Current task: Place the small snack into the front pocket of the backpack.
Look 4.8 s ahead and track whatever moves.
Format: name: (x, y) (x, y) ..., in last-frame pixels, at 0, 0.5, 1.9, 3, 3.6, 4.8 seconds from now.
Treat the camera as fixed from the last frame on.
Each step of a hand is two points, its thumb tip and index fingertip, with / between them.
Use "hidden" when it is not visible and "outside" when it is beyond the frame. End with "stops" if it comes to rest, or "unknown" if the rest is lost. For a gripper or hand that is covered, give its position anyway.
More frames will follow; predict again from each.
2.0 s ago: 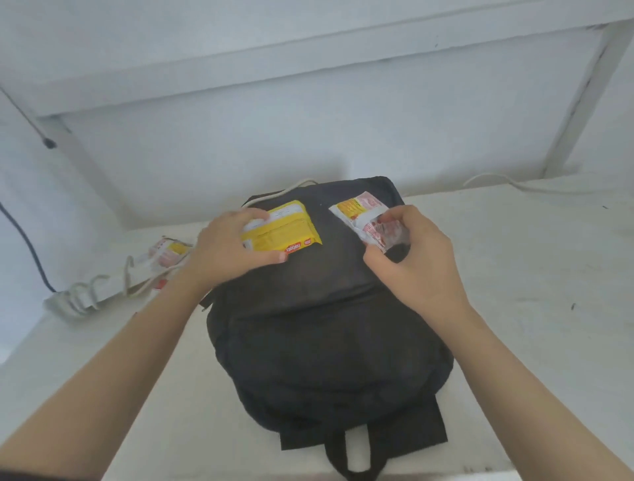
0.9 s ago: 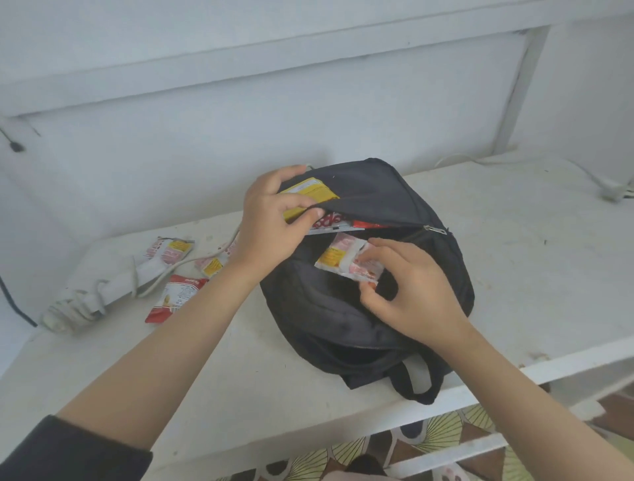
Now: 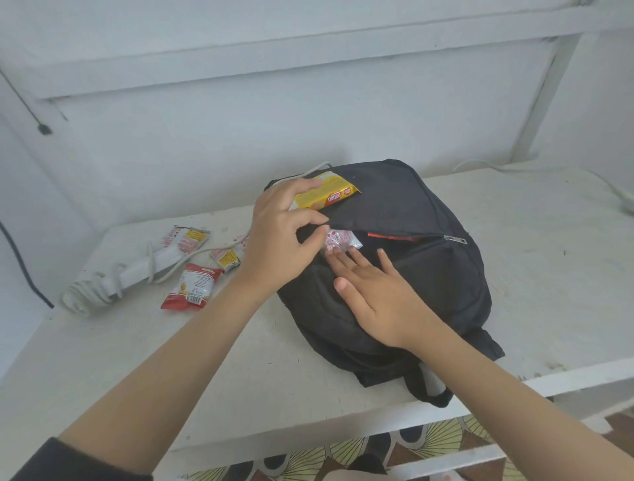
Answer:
yellow snack packet: (322, 191) (312, 202) (393, 210) (396, 229) (360, 217) (361, 208)
left hand: (325, 223)/(327, 223) (323, 247)/(320, 243) (335, 266)/(337, 250) (342, 178)/(344, 180) (338, 184)/(341, 185) (340, 174)/(341, 174)
right hand: (338, 278)/(324, 247) (363, 262)/(351, 256) (396, 239)/(416, 205) (378, 244)/(411, 229) (366, 247)/(370, 213) (366, 259)/(359, 238)

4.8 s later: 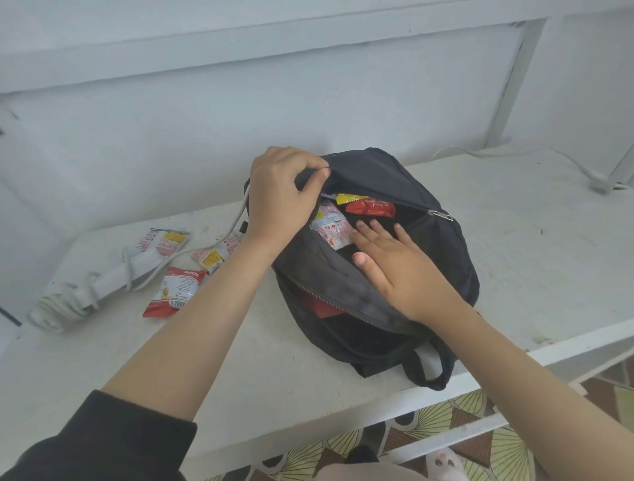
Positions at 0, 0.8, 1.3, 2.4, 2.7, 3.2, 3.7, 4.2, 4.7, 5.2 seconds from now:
red and white snack packet: (175, 293) (174, 291) (159, 297) (177, 228) (286, 184) (323, 182) (324, 179) (322, 181) (321, 179) (321, 184)
white and pink snack packet: (217, 255) (199, 258) (211, 253) (262, 196) (357, 174) (389, 192) (387, 252) (388, 231) (387, 221) (390, 227)
left hand: (326, 164)/(326, 164) (190, 306)/(173, 291) (174, 322)/(160, 315) (188, 250)/(175, 212) (294, 200)/(286, 164) (347, 220)/(335, 179) (336, 223)/(335, 214) (339, 222)/(332, 211) (334, 217)/(330, 209) (335, 228)/(330, 215)
right hand: (357, 250)/(347, 229) (200, 244)/(215, 241) (202, 282)/(211, 253) (257, 211)/(251, 179) (347, 181)/(346, 157) (383, 211)/(394, 180) (391, 260)/(390, 245) (378, 256)/(386, 246) (369, 257)/(376, 212) (379, 268)/(393, 249)

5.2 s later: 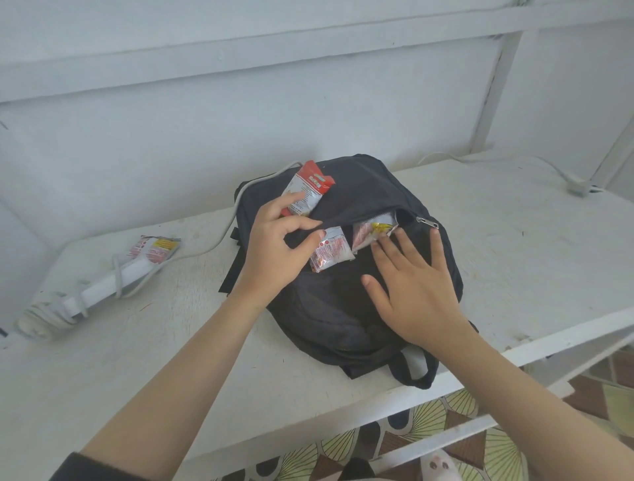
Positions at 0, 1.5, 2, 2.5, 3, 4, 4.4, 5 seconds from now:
red and white snack packet: (306, 189) (323, 200) (353, 251) (315, 225) (318, 225) (307, 204) (304, 209) hidden
black backpack: (351, 266) (354, 264) (361, 263) (364, 264) (364, 263) (363, 264) (363, 264) (290, 223)
left hand: (322, 232)/(317, 219) (314, 251)/(306, 227) (302, 200)/(300, 191) (293, 189)/(294, 185) (294, 190)/(295, 186) (296, 176)/(298, 176) (294, 183)/(297, 180) (212, 248)/(215, 244)
right hand: (365, 270)/(379, 251) (330, 205)/(339, 175) (362, 263)/(370, 235) (335, 243)/(333, 224) (332, 261)/(320, 230) (303, 232)/(295, 223) (314, 243)/(298, 215) (259, 230)/(274, 254)

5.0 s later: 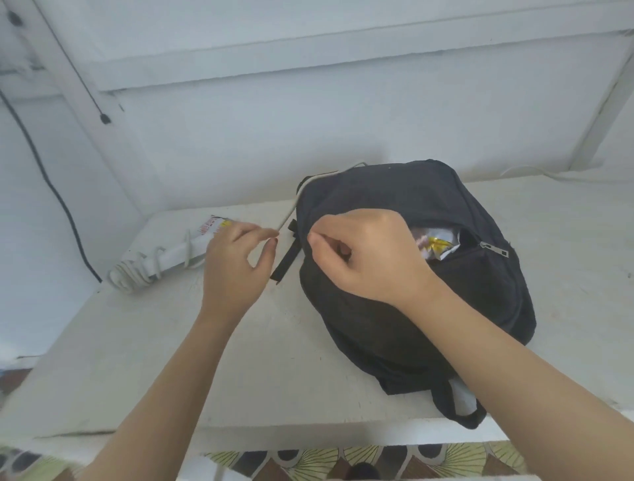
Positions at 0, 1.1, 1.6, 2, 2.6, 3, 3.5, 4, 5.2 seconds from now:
white and pink snack packet: (215, 225) (218, 223) (225, 206) (239, 166) (405, 252) (396, 260) (375, 235) (370, 233) (382, 262)
left hand: (271, 237)/(274, 233) (159, 307)/(150, 293) (159, 307)/(151, 295) (180, 292)/(188, 289) (363, 211)/(372, 200) (384, 192)/(385, 179) (387, 200)/(394, 183) (384, 205)/(392, 191) (367, 240)/(382, 228)
right hand: (318, 227)/(328, 253) (222, 234)/(228, 231) (230, 215)/(237, 203) (234, 167)/(239, 158) (410, 268)/(407, 235) (414, 275)/(407, 256) (392, 254)/(383, 230) (379, 262)/(353, 238) (430, 276)/(417, 258)

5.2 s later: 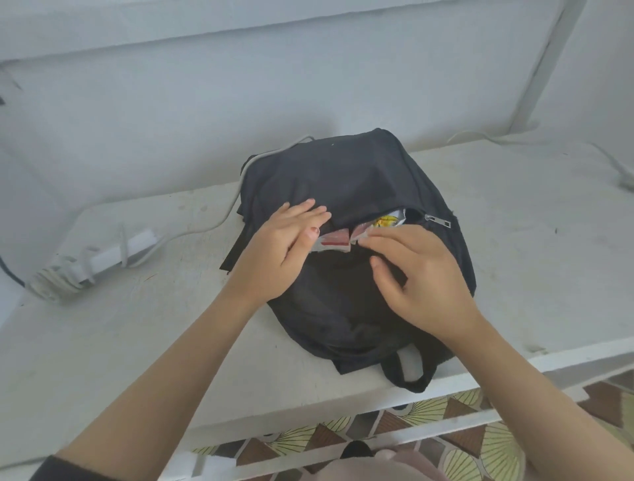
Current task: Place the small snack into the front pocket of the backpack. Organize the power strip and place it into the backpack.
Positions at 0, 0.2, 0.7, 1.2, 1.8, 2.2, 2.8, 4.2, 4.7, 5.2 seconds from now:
white power strip with cord: (95, 262) (95, 262) (95, 262) (95, 262) (99, 257) (109, 257) (110, 259) (110, 260) (116, 260) (62, 229)
left hand: (310, 221)/(326, 207) (306, 226)/(320, 209) (320, 262)/(318, 234) (149, 266)/(153, 248) (52, 284)/(48, 271) (69, 294)/(54, 258) (94, 286)/(69, 239) (109, 292)/(88, 242) (112, 292)/(83, 258) (85, 260)/(30, 250)
right hand: (374, 253)/(362, 236) (387, 240)/(375, 206) (391, 243)/(376, 226) (250, 201)/(237, 192) (133, 241)/(137, 218) (143, 249)/(130, 198) (150, 252)/(161, 231) (123, 264)/(102, 222) (119, 268)/(122, 216) (118, 221)/(126, 200)

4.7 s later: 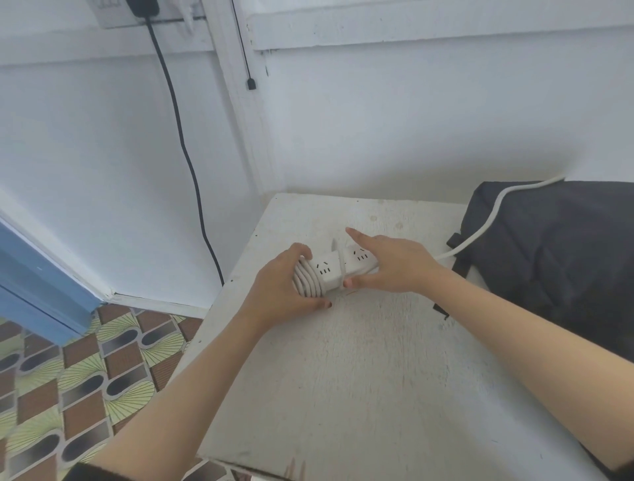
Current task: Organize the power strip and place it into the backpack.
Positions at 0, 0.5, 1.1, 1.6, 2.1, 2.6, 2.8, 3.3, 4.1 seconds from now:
white power strip with cord: (335, 269) (310, 228) (429, 182) (548, 190) (579, 167) outside outside outside outside
left hand: (329, 303)/(312, 260) (321, 265)/(281, 243) (421, 232)/(381, 151) (535, 256)/(494, 176) (533, 226)/(509, 164) (595, 178)/(541, 97) (630, 146)/(602, 59) outside outside
right hand: (341, 280)/(346, 222) (371, 237)/(372, 212) (456, 173)/(435, 120) (559, 180)/(541, 123) outside outside outside unknown

